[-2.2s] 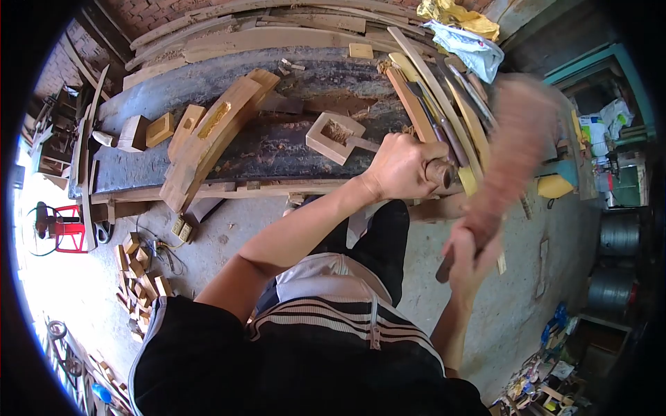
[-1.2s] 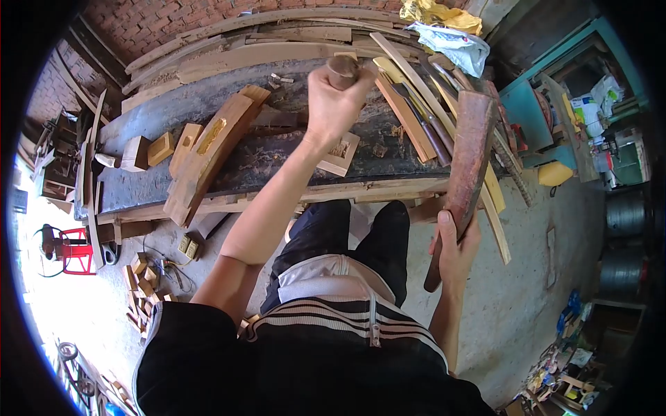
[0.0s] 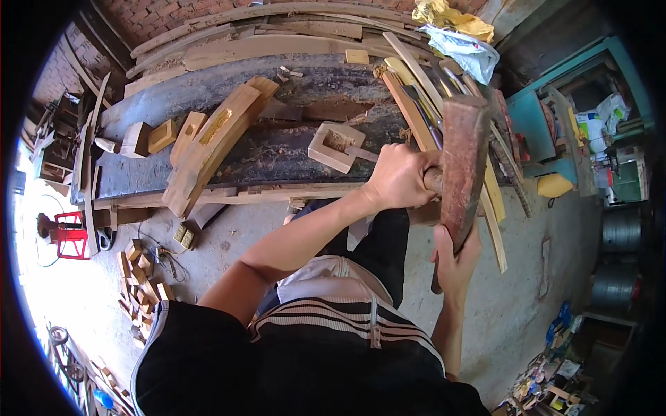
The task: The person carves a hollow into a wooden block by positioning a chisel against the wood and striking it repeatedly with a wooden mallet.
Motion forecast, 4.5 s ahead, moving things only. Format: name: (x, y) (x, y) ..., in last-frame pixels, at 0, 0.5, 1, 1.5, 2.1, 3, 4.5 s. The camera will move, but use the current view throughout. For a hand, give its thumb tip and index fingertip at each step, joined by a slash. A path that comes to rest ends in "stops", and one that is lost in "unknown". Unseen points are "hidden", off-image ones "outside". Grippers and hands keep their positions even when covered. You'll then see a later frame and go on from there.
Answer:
wood-handled chisel: (395, 166) (380, 84) (407, 146) (402, 150) (359, 82) (417, 161) (332, 89)
dark wooden club mallet: (460, 182) (490, 197) (485, 199) (462, 172) (462, 187) (481, 196) (473, 201)
left hand: (434, 180)/(438, 165) (411, 83)/(398, 98) (443, 144)/(434, 142) (443, 158)/(443, 144) (392, 81)/(389, 93) (451, 167)/(452, 154) (354, 59)/(347, 73)
right hand: (440, 225)/(450, 214) (466, 228)/(459, 221) (464, 227)/(456, 223) (450, 219)/(456, 211) (440, 223)/(451, 211) (463, 224)/(462, 223) (454, 228)/(455, 224)

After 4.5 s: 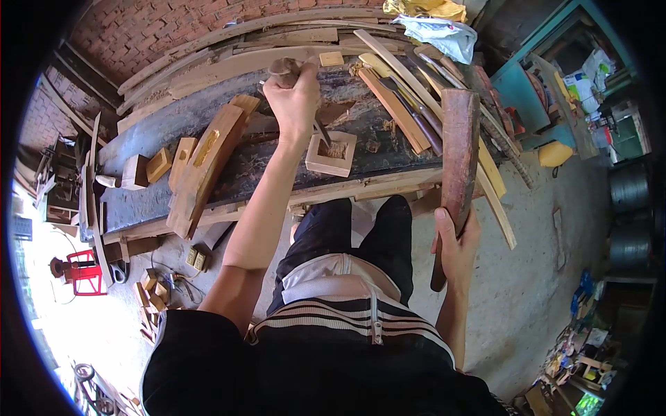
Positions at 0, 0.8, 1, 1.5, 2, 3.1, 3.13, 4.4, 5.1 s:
wood-handled chisel: (299, 94) (391, 156) (384, 152) (301, 78) hidden (280, 116) (270, 113) (283, 122) (276, 119)
dark wooden club mallet: (458, 177) (522, 186) (471, 160) (448, 176) (469, 207) (458, 204) (457, 203) (401, 167) (300, 73)
left hand: (314, 61)/(309, 76) (429, 165)/(426, 151) (422, 161)/(418, 147) (335, 59)/(332, 62) (323, 164)/(329, 124) (311, 113)/(303, 94) (304, 94)/(298, 86) (244, 82)/(256, 103) (315, 100)/(290, 83)
right hand: (442, 207)/(445, 204) (466, 221)/(463, 203) (445, 216)/(455, 196) (430, 210)/(440, 205) (454, 229)/(455, 230) (446, 233)/(456, 234) (445, 232)/(456, 233) (400, 201)/(420, 196) (339, 121)/(367, 77)

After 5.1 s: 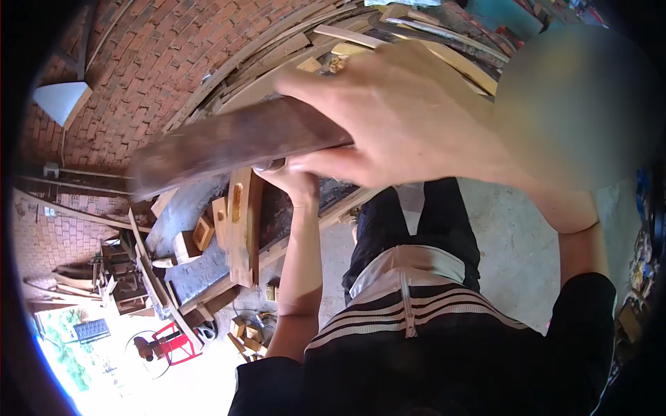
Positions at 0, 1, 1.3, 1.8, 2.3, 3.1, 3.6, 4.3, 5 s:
wood-handled chisel: (273, 164) (282, 166) (271, 156) (279, 157) (281, 153) (287, 151) (291, 149) (285, 159) (286, 159)
dark wooden club mallet: (250, 137) (361, 143) (362, 141) (363, 139) (363, 138) (269, 150) (314, 99) (365, 140) (290, 134)
left hand: (297, 130)/(269, 124) (289, 152)/(291, 148) (217, 135)/(236, 148) (242, 145)/(239, 154) (256, 136)/(246, 147) (252, 164)/(253, 131) (269, 136)/(252, 136) (248, 146)/(245, 157) (296, 140)/(251, 133)
right hand: (311, 159)/(314, 101) (376, 167)/(394, 143) (376, 168)/(394, 146) (377, 164)/(395, 141) (377, 164)/(393, 140) (314, 166)/(321, 120) (346, 142)/(359, 113) (378, 166)/(393, 144) (337, 163)/(359, 117)

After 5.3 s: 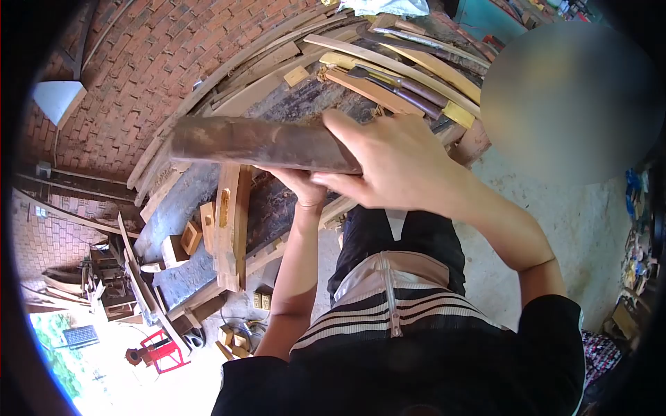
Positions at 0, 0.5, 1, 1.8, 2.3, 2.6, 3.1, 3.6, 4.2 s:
wood-handled chisel: (272, 163) (273, 163) (271, 163) (267, 145) (255, 172) (261, 160) (263, 140) hidden hidden
dark wooden club mallet: (276, 146) (330, 124) (353, 140) (285, 113) (348, 144) (349, 144) (273, 75) (252, 127) (266, 153)
left hand: (309, 151)/(246, 143) (257, 146)/(237, 152) (254, 148)/(241, 158) (278, 133)/(252, 133) (207, 161)/(226, 166) (220, 140)/(237, 149) (263, 113)/(266, 118) (280, 127)/(264, 120) (274, 104)/(274, 112)
right hand: (323, 177)/(344, 136) (350, 167)/(361, 140) (353, 163)/(365, 147) (329, 152)/(341, 115) (358, 170)/(376, 158) (358, 169)/(374, 157) (307, 135)/(317, 108) (313, 159)/(324, 117) (310, 198)/(317, 156)

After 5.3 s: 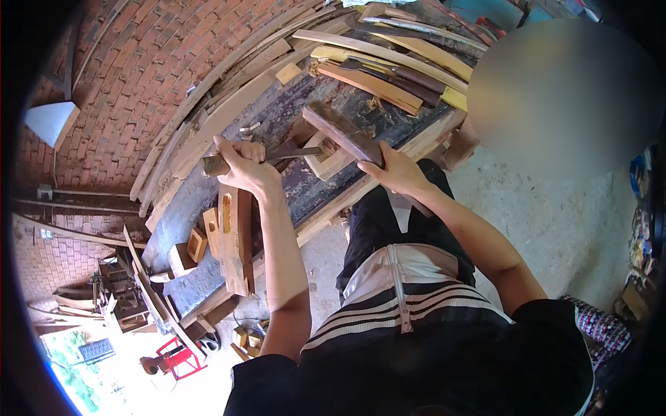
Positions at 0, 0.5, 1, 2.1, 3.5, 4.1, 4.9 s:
wood-handled chisel: (262, 157) (261, 154) hidden (270, 170) hidden (262, 164) (267, 156)
dark wooden club mallet: (352, 139) (351, 139) (255, 122) (344, 139) (221, 132) (350, 144) (349, 142)
left hand: (217, 136)/(235, 155) (224, 129)/(240, 145) (261, 121)/(246, 119) (259, 139)/(262, 153) (268, 147)/(261, 133) (215, 146)/(230, 164) (222, 134)/(238, 153)
right hand: (361, 165)/(379, 153) (362, 165)/(378, 149) (297, 151)/(308, 104) (359, 163)/(374, 142) (299, 177)/(315, 121) (359, 168)/(380, 152) (360, 168)/(380, 154)

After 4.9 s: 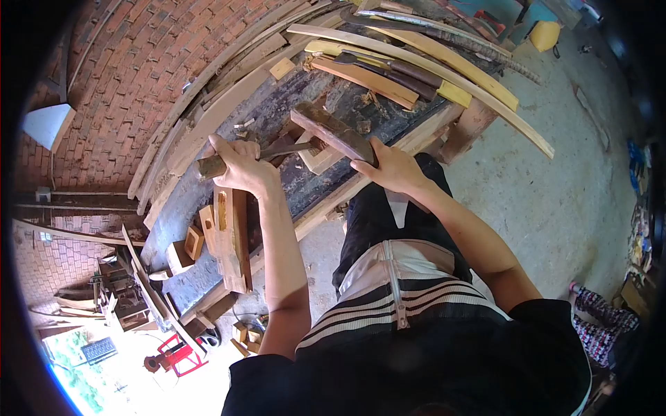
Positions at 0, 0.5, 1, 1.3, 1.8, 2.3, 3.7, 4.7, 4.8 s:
wood-handled chisel: (258, 155) (249, 138) (250, 148) (251, 154) (252, 163) (252, 161) (250, 167) (256, 148) (256, 149)
dark wooden club mallet: (342, 138) (209, 61) (229, 139) (227, 142) (340, 135) stops
left hand: (213, 134)/(229, 152) (243, 110)/(249, 114) (245, 122)/(239, 117) (259, 128)/(243, 119) (210, 148)/(223, 163) (207, 142)/(223, 156) (201, 152)/(220, 166) (212, 124)/(230, 142) (212, 125)/(230, 144)
right hand: (354, 165)/(374, 149) (259, 136)/(283, 82) (269, 158)/(286, 116) (275, 164)/(289, 117) (351, 161)/(369, 141) stops

